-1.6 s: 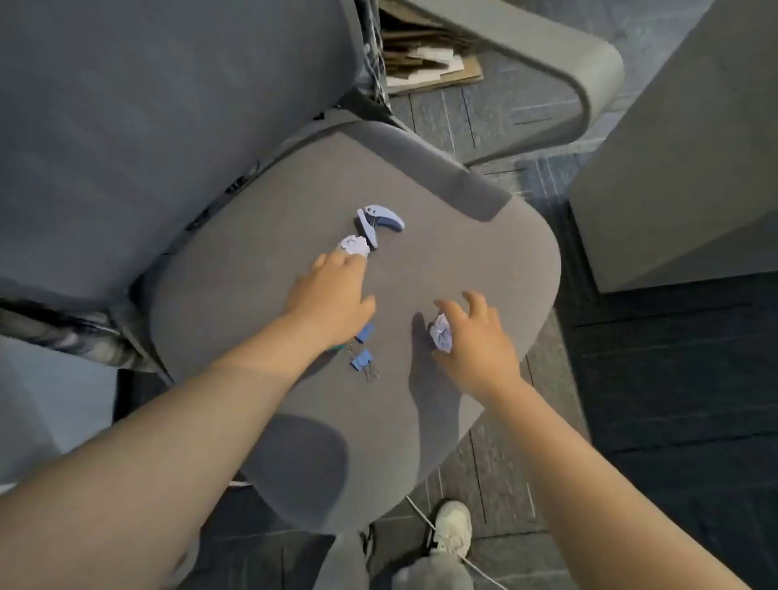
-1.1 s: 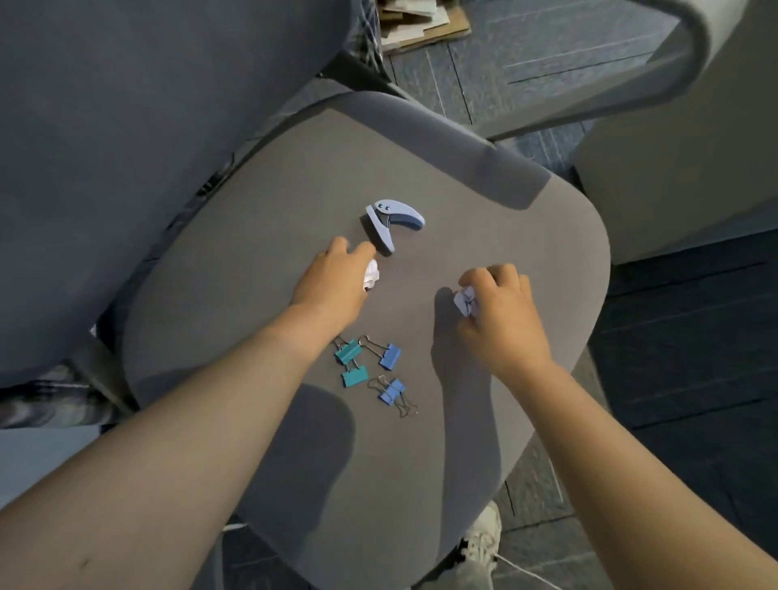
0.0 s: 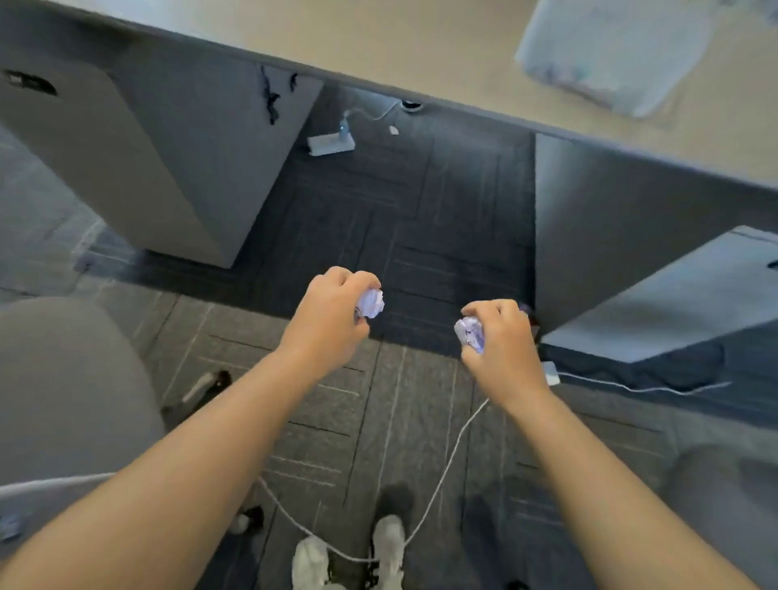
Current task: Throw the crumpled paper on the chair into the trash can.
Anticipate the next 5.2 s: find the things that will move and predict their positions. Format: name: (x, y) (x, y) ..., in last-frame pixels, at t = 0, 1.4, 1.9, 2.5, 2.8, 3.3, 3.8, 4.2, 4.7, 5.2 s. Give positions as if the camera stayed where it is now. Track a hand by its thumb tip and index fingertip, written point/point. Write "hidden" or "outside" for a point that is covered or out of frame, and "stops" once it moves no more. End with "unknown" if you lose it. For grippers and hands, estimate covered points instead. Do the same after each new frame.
crumpled paper ball: (370, 304) (575, 297) hidden hidden hidden hidden hidden hidden hidden hidden
crumpled paper ball: (470, 333) (585, 325) hidden hidden hidden hidden hidden hidden hidden hidden
crumpled paper ball: hidden hidden outside outside outside outside outside (697, 354) (585, 279) hidden
crumpled paper ball: hidden hidden outside outside outside outside outside outside (637, 322) hidden
left hand: (354, 313)/(374, 282) (552, 294)/(545, 283) (709, 330)/(705, 320) outside outside outside outside (685, 360)/(690, 339) (584, 304)/(587, 282) (615, 289)/(611, 284)
right hand: (471, 338)/(464, 311) (580, 320)/(593, 297) (759, 413)/(757, 411) outside outside outside outside (776, 404)/outside (627, 325)/(636, 314) (644, 329)/(646, 323)

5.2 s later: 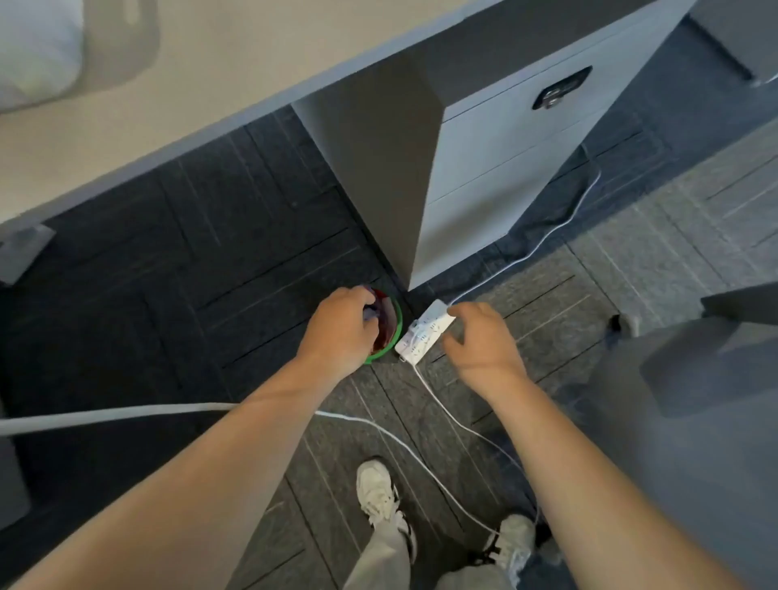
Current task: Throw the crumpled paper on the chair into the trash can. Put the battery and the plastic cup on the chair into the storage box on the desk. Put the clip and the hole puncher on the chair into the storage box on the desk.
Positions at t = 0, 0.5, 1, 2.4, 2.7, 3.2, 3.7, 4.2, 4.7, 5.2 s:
left hand: (374, 313)/(372, 294) outside outside unknown
right hand: (445, 329)/(448, 305) outside outside unknown

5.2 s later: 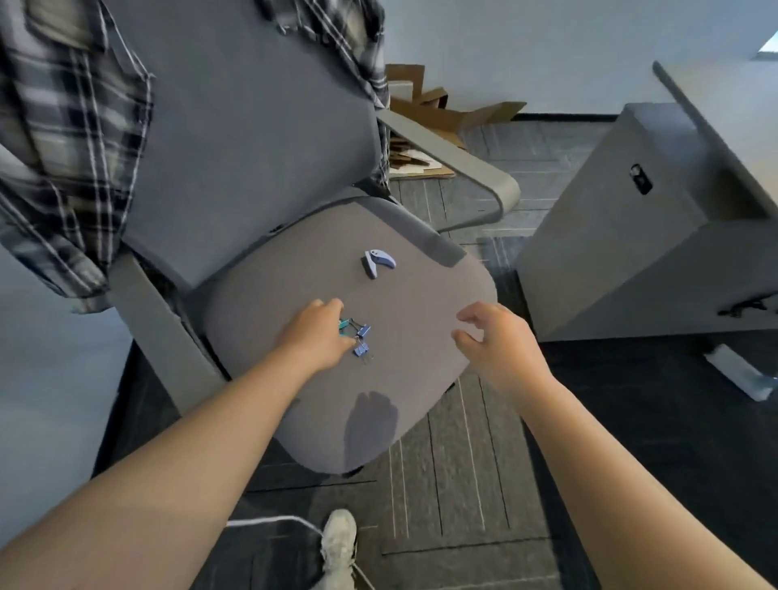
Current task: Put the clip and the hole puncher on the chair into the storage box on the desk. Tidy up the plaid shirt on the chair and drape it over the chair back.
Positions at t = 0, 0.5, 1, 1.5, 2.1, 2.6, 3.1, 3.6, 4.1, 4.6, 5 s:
bunch of blue and teal binder clips: (356, 336) (356, 336) (352, 311) (337, 311) (450, 237) outside outside outside hidden hidden hidden
light blue hole puncher: (377, 262) (377, 262) (377, 262) (374, 263) (529, 232) outside hidden hidden hidden hidden hidden
left hand: (355, 336)/(337, 311) (376, 353)/(345, 306) (362, 327)/(359, 320) (336, 306)/(336, 303) (463, 235)/(462, 232) outside outside outside outside outside outside/(32, 203)
right hand: (454, 325)/(457, 307) (400, 293)/(399, 284) (393, 275)/(389, 264) (371, 276)/(378, 255) (502, 251)/(529, 227) outside unknown

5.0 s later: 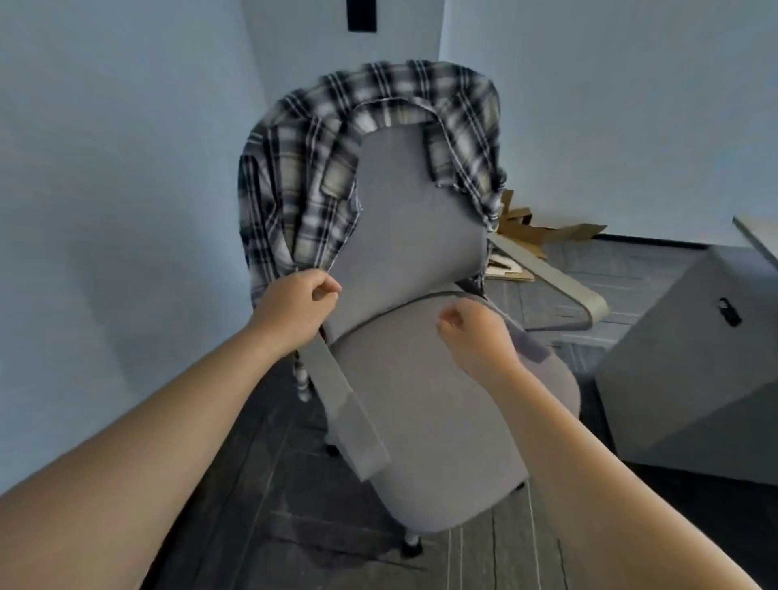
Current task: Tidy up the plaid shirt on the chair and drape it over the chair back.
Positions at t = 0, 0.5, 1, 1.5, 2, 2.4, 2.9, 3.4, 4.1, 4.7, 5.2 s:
gray padded office chair: (419, 335) (418, 336) (420, 337) (382, 354) (379, 378) (355, 351) (364, 380) (391, 445) outside outside outside
plaid shirt: (340, 140) (340, 140) (314, 218) (361, 287) (402, 326) (433, 351) (440, 359) (469, 391) (558, 521) outside outside
left hand: (334, 287)/(340, 286) (229, 376)/(237, 371) (202, 397)/(208, 390) (149, 242)/(162, 236) (194, 202)/(203, 168) (266, 195)/(283, 114) (329, 290)/(319, 214) (375, 372)/(378, 267) (519, 460)/(609, 334) (758, 551)/outside outside
right hand: (444, 320)/(443, 321) (323, 402)/(345, 382) (360, 402)/(371, 389) (248, 161)/(260, 184) (253, 211)/(251, 198) (284, 234)/(323, 223) (347, 311)/(431, 303) (399, 410)/(508, 453) outside outside unknown

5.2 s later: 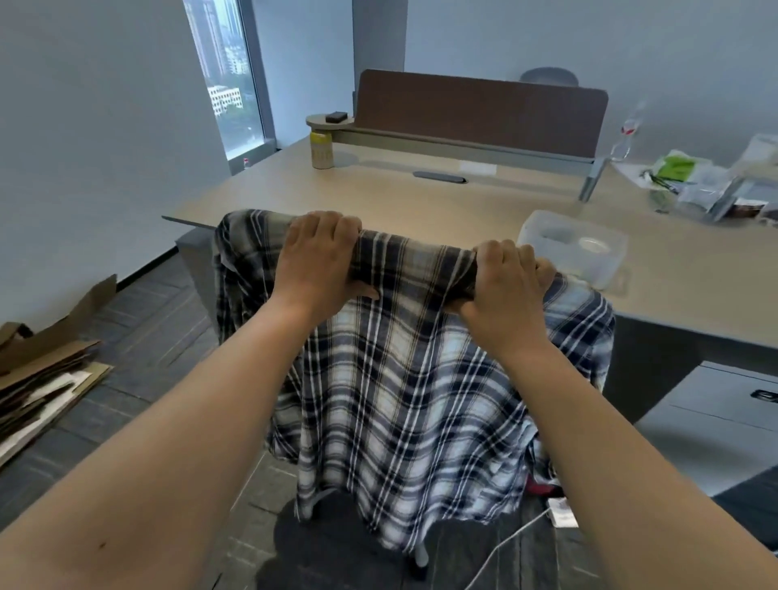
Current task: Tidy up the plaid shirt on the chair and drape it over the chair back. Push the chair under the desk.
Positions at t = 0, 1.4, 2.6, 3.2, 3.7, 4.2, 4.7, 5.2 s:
gray padded office chair: (407, 377) (428, 321) (585, 530) stops
plaid shirt: (407, 365) (440, 253) hidden hidden hidden hidden hidden hidden
left hand: (376, 286)/(351, 226) (463, 244)/(473, 218) unknown
right hand: (477, 290)/(478, 258) (529, 242)/(546, 206) unknown

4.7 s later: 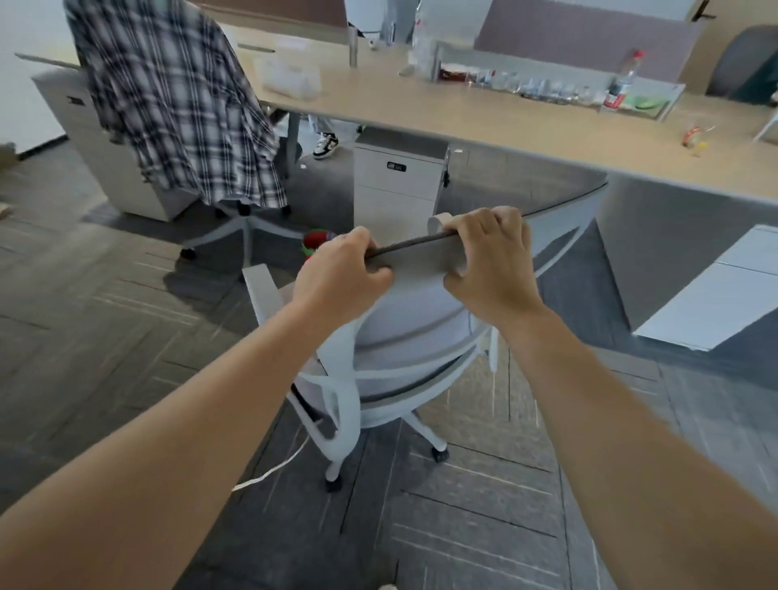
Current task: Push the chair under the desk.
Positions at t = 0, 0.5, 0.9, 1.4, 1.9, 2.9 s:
gray mesh-back office chair: (401, 328) (413, 331) (421, 342) (477, 346) (528, 327) (590, 252)
left hand: (386, 260)/(377, 251) (436, 287)/(407, 227) (414, 275)/(384, 238) (477, 256)/(465, 212) (572, 233)/(558, 190) (679, 155)/(665, 132)
right hand: (452, 264)/(446, 222) (458, 268)/(500, 239) (442, 265)/(495, 248) (537, 276)/(581, 250) (644, 256)/(687, 230) (728, 164)/(751, 147)

